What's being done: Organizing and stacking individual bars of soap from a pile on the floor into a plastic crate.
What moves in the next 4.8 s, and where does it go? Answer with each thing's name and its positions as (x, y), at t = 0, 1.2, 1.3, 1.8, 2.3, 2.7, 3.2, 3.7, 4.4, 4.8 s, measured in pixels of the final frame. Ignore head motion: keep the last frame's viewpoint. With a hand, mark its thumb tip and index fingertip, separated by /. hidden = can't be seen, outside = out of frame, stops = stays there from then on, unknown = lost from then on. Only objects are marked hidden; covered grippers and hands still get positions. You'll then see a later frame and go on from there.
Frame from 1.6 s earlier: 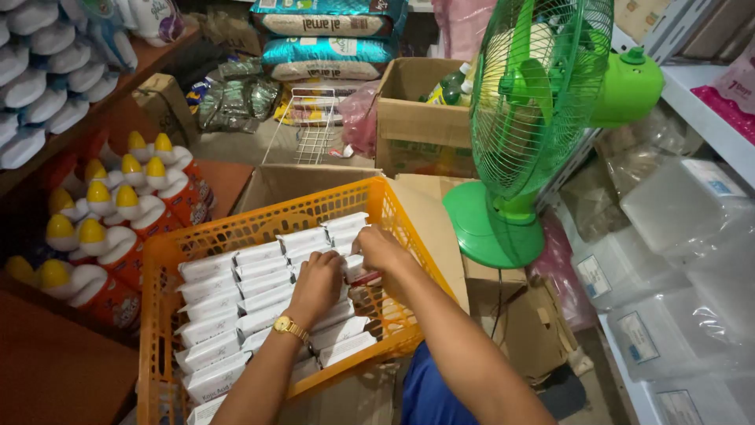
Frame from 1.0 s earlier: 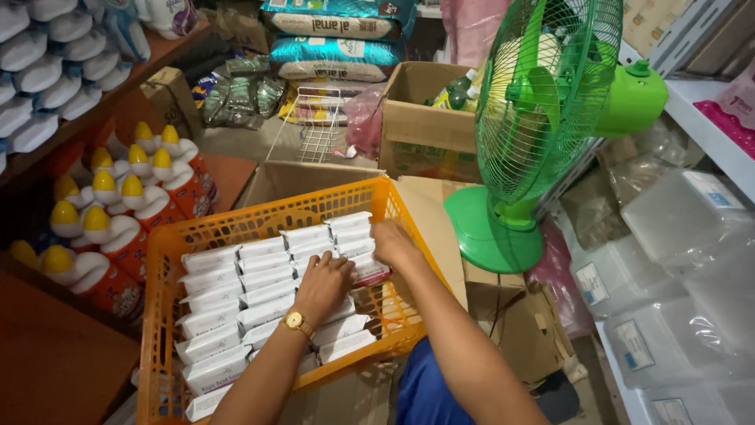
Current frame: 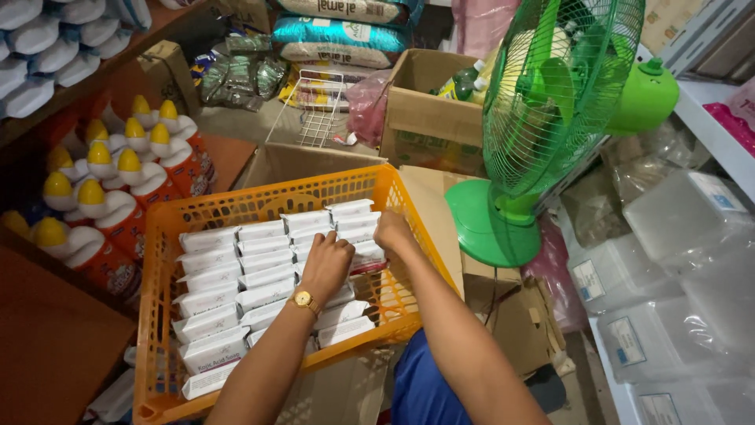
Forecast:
white and magenta wrapped soap bar: (368, 256) (366, 252) (365, 251) (364, 255) (370, 241) stops
left hand: (346, 256)/(347, 258) (347, 253)/(344, 249) (346, 254)/(343, 251) (343, 251)/(343, 239) (290, 270)/(295, 240) outside/(119, 417) outside outside outside outside
right hand: (381, 226)/(381, 227) (373, 228)/(369, 220) (370, 231)/(364, 224) (367, 230)/(372, 222) (307, 260)/(291, 230) outside outside outside outside outside

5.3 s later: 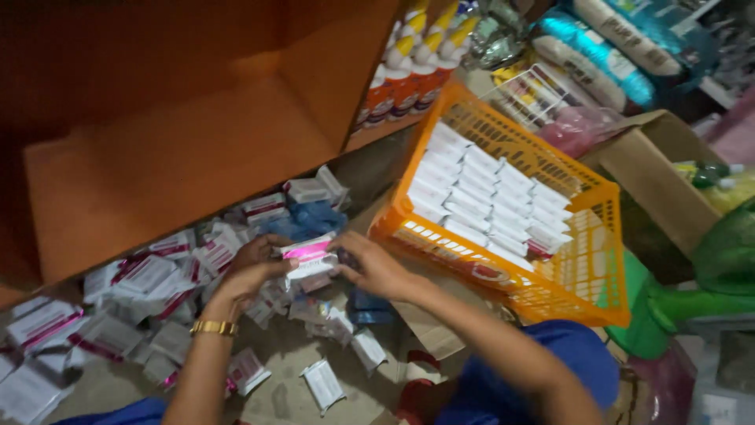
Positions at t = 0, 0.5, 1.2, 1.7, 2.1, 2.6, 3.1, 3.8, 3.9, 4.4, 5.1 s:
white and magenta wrapped soap bar: (308, 256) (381, 244) (545, 214) (601, 217) (562, 233) (554, 241) (552, 249) (540, 247) (543, 246) (554, 245) (547, 239)
left hand: (293, 264)/(290, 246) (351, 264)/(352, 233) (502, 250)/(487, 207) (553, 209)/(552, 202) (546, 232)/(554, 224) (543, 237)/(546, 226) (543, 242)/(547, 235) (530, 241)/(529, 241) stops
right hand: (338, 269)/(330, 248) (414, 279)/(406, 232) (567, 216)/(549, 200) (593, 224)/(594, 204) (554, 250)/(550, 231) (541, 238)/(540, 235) (549, 260)/(561, 236) (539, 250)/(544, 232) (542, 252)/(547, 232) (530, 283)/(532, 277) (520, 265)/(520, 260)

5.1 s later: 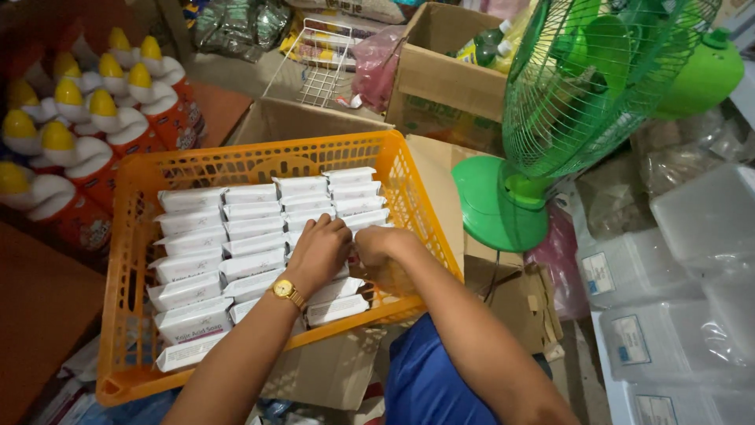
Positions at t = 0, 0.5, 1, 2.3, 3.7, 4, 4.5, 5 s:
left hand: (346, 247)/(345, 246) (317, 232)/(317, 234) (52, 398)/(41, 392) (186, 419)/(187, 393) outside outside outside outside
right hand: (363, 265)/(365, 256) (373, 260)/(372, 245) (264, 265)/(245, 251) (234, 356)/(231, 366) outside outside outside outside

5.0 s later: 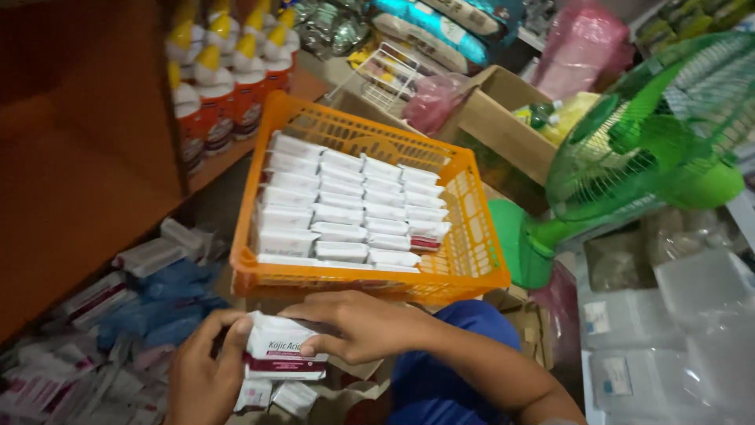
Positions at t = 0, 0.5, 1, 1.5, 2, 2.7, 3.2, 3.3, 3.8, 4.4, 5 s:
white and magenta wrapped soap bar: (284, 347) (390, 239) (432, 234) (421, 244) (421, 244) (416, 242) stops
left hand: (245, 323)/(246, 322) (375, 240)/(372, 232) (420, 222)/(418, 222) (411, 230)/(406, 231) (409, 229)/(406, 226) (416, 235)/(417, 231) stops
right hand: (305, 355)/(280, 318) (429, 245)/(407, 217) (452, 238)/(446, 220) (436, 249)/(433, 229) (438, 243)/(441, 232) (419, 267)/(413, 262) (422, 260)/(420, 260) stops

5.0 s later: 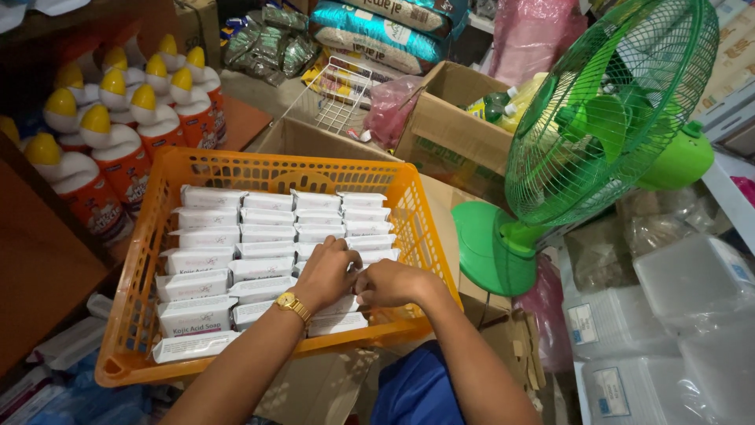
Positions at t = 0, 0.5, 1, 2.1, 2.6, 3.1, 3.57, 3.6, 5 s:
left hand: (355, 275)/(356, 267) (355, 274)/(357, 267) (353, 274)/(358, 267) (34, 414)/(35, 395) outside outside outside outside outside
right hand: (362, 302)/(363, 300) (361, 302)/(365, 305) (363, 302)/(365, 302) (190, 399)/(142, 402) outside outside outside outside outside/(224, 397)

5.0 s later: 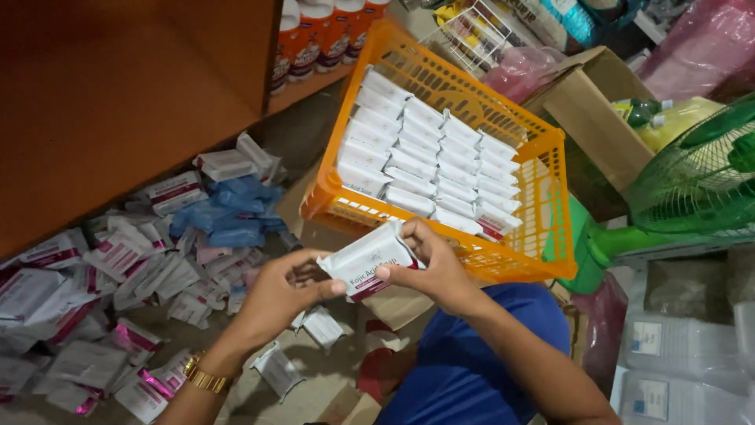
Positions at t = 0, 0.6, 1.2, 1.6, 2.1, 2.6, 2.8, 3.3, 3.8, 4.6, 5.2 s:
white and magenta wrapped soap bar: (369, 262) (397, 281) (538, 210) (514, 225) (479, 230) (474, 230) (474, 230) (479, 230) (475, 229) (470, 230) (513, 215)
left hand: (341, 288)/(342, 263) (354, 285)/(349, 279) (522, 206)/(516, 198) (501, 215)/(505, 210) (461, 210)/(466, 213) (449, 209)/(456, 214) (448, 210)/(453, 215) (452, 210)/(458, 214) (454, 208)/(459, 213) (457, 201)/(464, 206) (443, 200)/(454, 192)
right hand: (382, 273)/(394, 243) (404, 305)/(396, 266) (535, 229)/(549, 198) (519, 243)/(527, 218) (492, 240)/(489, 221) (486, 236)/(486, 218) (483, 237)/(485, 219) (496, 240)/(501, 232) (485, 243)/(497, 209) (478, 234)/(483, 217) (516, 180)/(525, 168)

